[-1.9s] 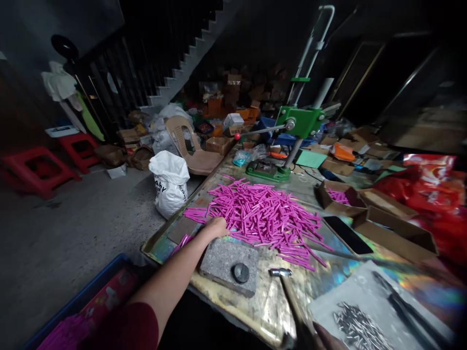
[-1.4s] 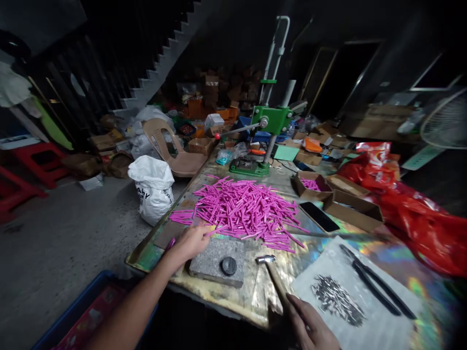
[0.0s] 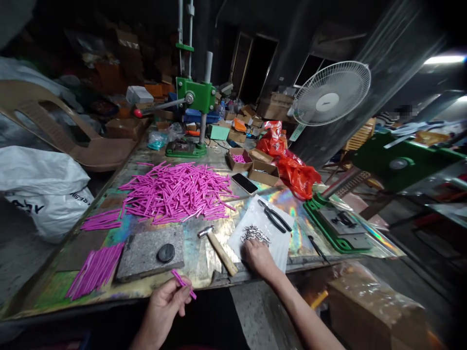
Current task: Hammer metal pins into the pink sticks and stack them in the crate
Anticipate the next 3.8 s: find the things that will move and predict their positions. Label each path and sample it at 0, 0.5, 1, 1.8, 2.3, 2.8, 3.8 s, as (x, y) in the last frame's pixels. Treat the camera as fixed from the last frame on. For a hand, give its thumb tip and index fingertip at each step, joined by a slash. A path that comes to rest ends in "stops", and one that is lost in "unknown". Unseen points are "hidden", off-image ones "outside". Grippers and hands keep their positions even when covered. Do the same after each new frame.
pink stick: (184, 285) (187, 284) (187, 289) (173, 281) (169, 277) (144, 255) (160, 251)
small metal pin: hidden (235, 253) (197, 284) (191, 295) (186, 292) (157, 265) hidden
left hand: (191, 287)/(191, 288) (198, 286)/(196, 289) (195, 288)/(195, 303) (180, 281)/(183, 283) (176, 278)/(179, 281) (152, 253)/(154, 255) (160, 255)/(165, 262)
right hand: (248, 251)/(245, 253) (233, 253)/(236, 260) (195, 282)/(200, 295) (190, 291)/(198, 304) (188, 285)/(194, 295) (209, 272)/(216, 287) (220, 258)/(221, 257)

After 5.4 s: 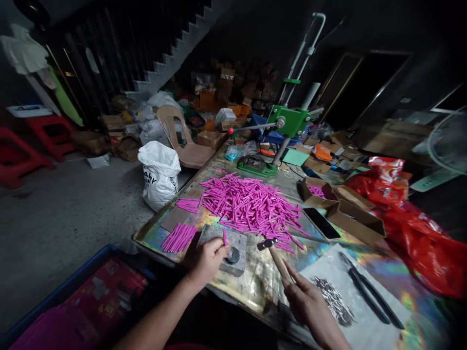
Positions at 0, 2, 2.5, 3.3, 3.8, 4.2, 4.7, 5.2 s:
wooden-handled hammer: (279, 263) hidden (277, 275) (281, 278) stops
pink stick: hidden hidden (226, 221) (248, 283) (245, 281) (246, 283) (247, 286) (253, 294)
left hand: (227, 246)/(228, 252) (230, 221)/(229, 218) (220, 225)/(220, 230) (264, 298)/(259, 298) (256, 289)/(252, 290) (257, 291)/(252, 294) (258, 293)/(253, 297) (266, 303)/(259, 307)

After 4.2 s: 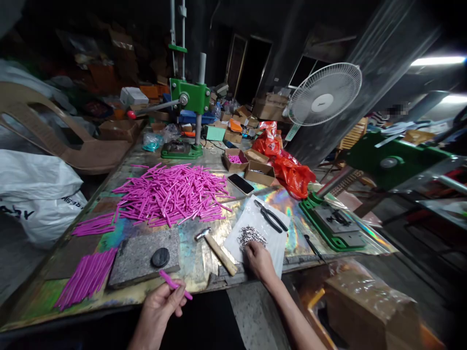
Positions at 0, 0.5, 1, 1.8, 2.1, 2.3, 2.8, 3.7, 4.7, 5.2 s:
wooden-handled hammer: (216, 250) (216, 250) (216, 250) (216, 250) (216, 250) (216, 250) (216, 250) (216, 250) (214, 251) (203, 239)
pink stick: (176, 286) (178, 288) (183, 292) (184, 290) (166, 280) (167, 281) (170, 282) (135, 263) (154, 256) (153, 256)
small metal pin: hidden hidden (239, 247) (195, 290) (188, 295) (188, 297) (188, 297) (152, 270) hidden hidden
left hand: (186, 286)/(187, 289) (188, 288)/(188, 292) (195, 294)/(193, 299) (192, 290)/(193, 301) (177, 281)/(177, 284) (176, 280)/(177, 283) (179, 282)/(181, 286) (146, 263)/(147, 264) (154, 260)/(159, 268) (153, 260)/(157, 271)
right hand: (248, 246)/(245, 250) (245, 248)/(243, 251) (240, 250)/(239, 251) (195, 289)/(202, 300) (190, 290)/(198, 303) (187, 292)/(195, 305) (189, 292)/(193, 306) (192, 286)/(198, 300) (221, 263)/(222, 259) (203, 263)/(201, 243)

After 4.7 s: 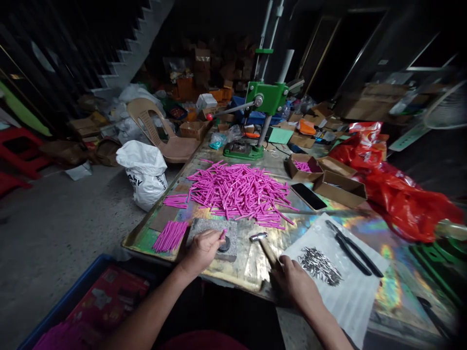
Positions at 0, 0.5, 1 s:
wooden-handled hammer: (269, 255) (271, 239) (243, 239)
right hand: (276, 269)/(277, 267) (270, 261)/(267, 241) (276, 267)/(263, 233)

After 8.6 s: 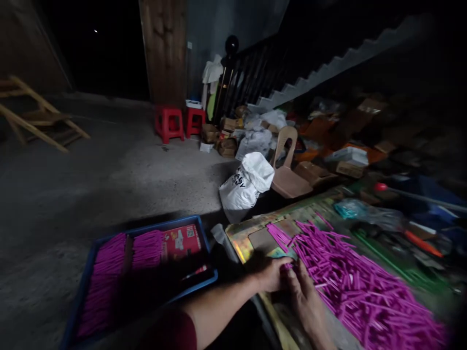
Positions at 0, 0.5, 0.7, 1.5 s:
right hand: (285, 269)/(292, 257) (309, 270)/(301, 259) (305, 271)/(298, 259) (300, 268)/(288, 259)

